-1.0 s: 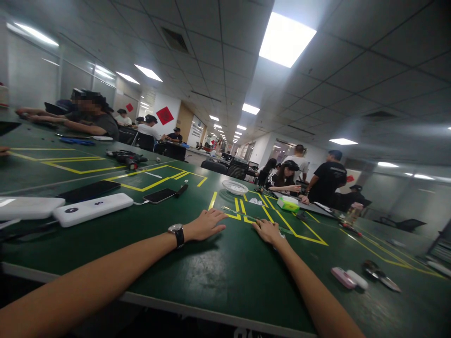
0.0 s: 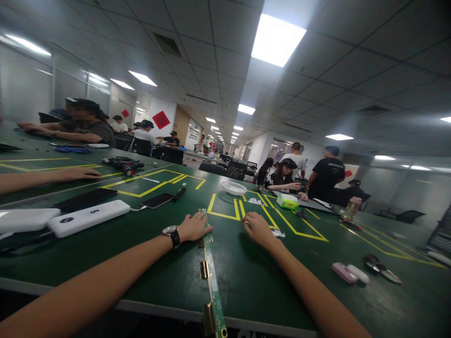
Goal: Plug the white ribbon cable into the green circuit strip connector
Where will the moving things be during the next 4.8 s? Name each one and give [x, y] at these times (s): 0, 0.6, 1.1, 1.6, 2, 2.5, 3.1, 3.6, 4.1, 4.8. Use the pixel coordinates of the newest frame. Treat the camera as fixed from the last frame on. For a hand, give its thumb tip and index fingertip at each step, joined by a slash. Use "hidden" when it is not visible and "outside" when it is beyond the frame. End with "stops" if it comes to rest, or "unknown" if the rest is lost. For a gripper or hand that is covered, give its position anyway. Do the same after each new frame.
green circuit strip: [209, 261] [200, 264] [200, 264] [200, 264] [202, 264] [202, 265] hidden hidden [205, 269] [248, 223]
white ribbon cable: [278, 233] [269, 239] [261, 239] [227, 241] [223, 242] [222, 243] [224, 243] [225, 243] [235, 258] [277, 243]
left hand: [213, 227]/[209, 220] [215, 232]/[216, 221] [217, 237]/[216, 221] [216, 243]/[216, 221] stops
right hand: [245, 224]/[242, 224] [264, 227]/[262, 227] [256, 230]/[252, 227] [228, 242]/[219, 237] [224, 244]/[215, 238] [223, 244]/[215, 238] [224, 243]/[213, 237] [224, 242]/[212, 238] [226, 244]/[213, 245] [276, 229]/[270, 226]

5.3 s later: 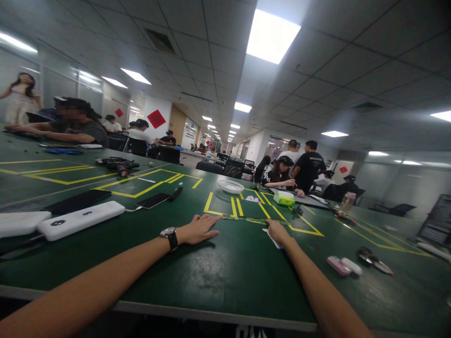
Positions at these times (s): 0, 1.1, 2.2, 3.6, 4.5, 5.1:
green circuit strip: [245, 220] [203, 261] stops
white ribbon cable: [273, 238] [273, 236] [232, 231] [224, 238] stops
left hand: [219, 231]/[223, 216] [218, 236]/[223, 220] [217, 235]/[218, 222] stops
right hand: [271, 227]/[264, 222] [229, 239]/[216, 233] [236, 232]/[231, 232] [230, 238]/[221, 237] stops

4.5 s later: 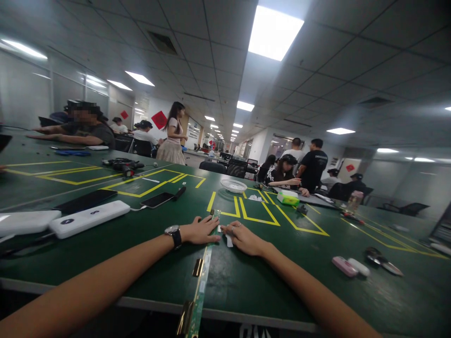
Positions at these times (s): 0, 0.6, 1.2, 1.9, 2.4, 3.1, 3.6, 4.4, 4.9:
green circuit strip: [206, 259] [206, 258] [209, 261] [247, 221] [248, 221] [236, 226] [208, 261] stops
white ribbon cable: [228, 238] [227, 238] [234, 246] [278, 237] [277, 236] [277, 235] [277, 234] [237, 232] [228, 237]
left hand: [221, 238]/[222, 223] [222, 238]/[222, 224] [223, 228]/[225, 211] [220, 223]/[222, 210] [221, 229]/[224, 215] [221, 227]/[225, 216] [222, 241]/[227, 224] unknown
right hand: [231, 235]/[220, 233] [232, 237]/[221, 235] [232, 235]/[218, 235] [274, 226]/[268, 220] [274, 226]/[267, 219] [262, 225]/[252, 221] [233, 238]/[219, 234] [242, 230]/[237, 227] [233, 236]/[222, 233]

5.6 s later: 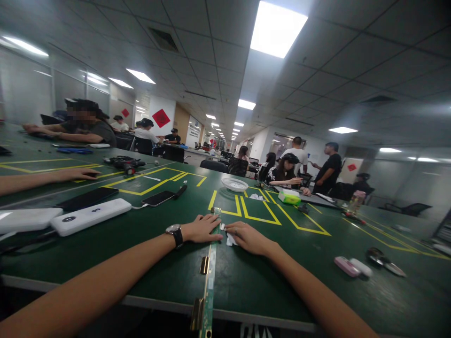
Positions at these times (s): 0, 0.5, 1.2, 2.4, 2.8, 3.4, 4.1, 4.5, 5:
green circuit strip: [211, 257] [211, 257] [210, 257] [209, 258] [209, 257] [212, 258] [226, 229] [245, 218] [245, 217]
white ribbon cable: [230, 237] [232, 237] [233, 236] [236, 236] [239, 236] [248, 241] [270, 241] [279, 236] [279, 236]
right hand: [234, 237]/[223, 233] [236, 235]/[221, 233] [236, 234]/[222, 231] [232, 235]/[228, 230] [232, 236]/[228, 229] [235, 230]/[226, 228] [258, 225]/[250, 221] [271, 222]/[270, 221] [272, 222]/[270, 218]

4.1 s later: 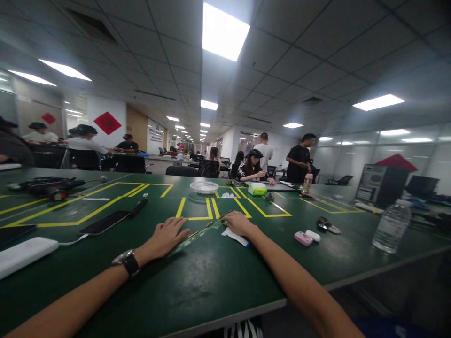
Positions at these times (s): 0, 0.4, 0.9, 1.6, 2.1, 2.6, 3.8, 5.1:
green circuit strip: [197, 236] [216, 219] [217, 218] [217, 217] [169, 268] [173, 261] [182, 265] [177, 272]
white ribbon cable: [235, 237] [244, 229] [245, 229] [245, 230] [245, 230] [243, 231] [194, 241] [213, 249]
left hand: [188, 229]/[189, 220] [190, 234]/[192, 224] [190, 236]/[192, 228] [191, 235]/[193, 227] [189, 241]/[193, 228] [187, 239]/[187, 227] [193, 242]/[188, 231] [195, 250]/[199, 222]
right hand: [229, 223]/[221, 221] [241, 217]/[241, 216] [242, 216]/[241, 213] [236, 216]/[235, 216] [193, 250]/[183, 242] [227, 219]/[228, 214] [198, 240]/[191, 235] [205, 235]/[198, 236]

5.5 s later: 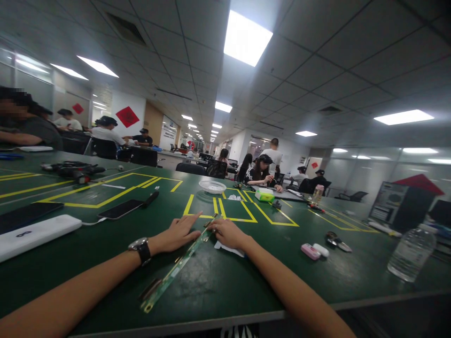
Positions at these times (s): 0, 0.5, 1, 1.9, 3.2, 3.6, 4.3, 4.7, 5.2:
green circuit strip: [186, 257] [223, 217] [217, 224] [187, 261] [187, 261] [187, 261] [184, 269] [186, 271] [226, 222]
white ribbon cable: [227, 248] [247, 234] [250, 241] hidden [203, 239] [205, 237] [208, 244] [222, 254] [255, 236]
left hand: [200, 231]/[203, 212] [200, 232]/[204, 217] [198, 227]/[202, 217] [197, 236]/[197, 225] [198, 238]/[199, 226] [198, 238]/[197, 225] [199, 244]/[201, 229] [202, 235]/[204, 216] [199, 229]/[202, 217]
right hand: [218, 233]/[208, 231] [248, 222]/[246, 221] [238, 222]/[233, 222] unknown

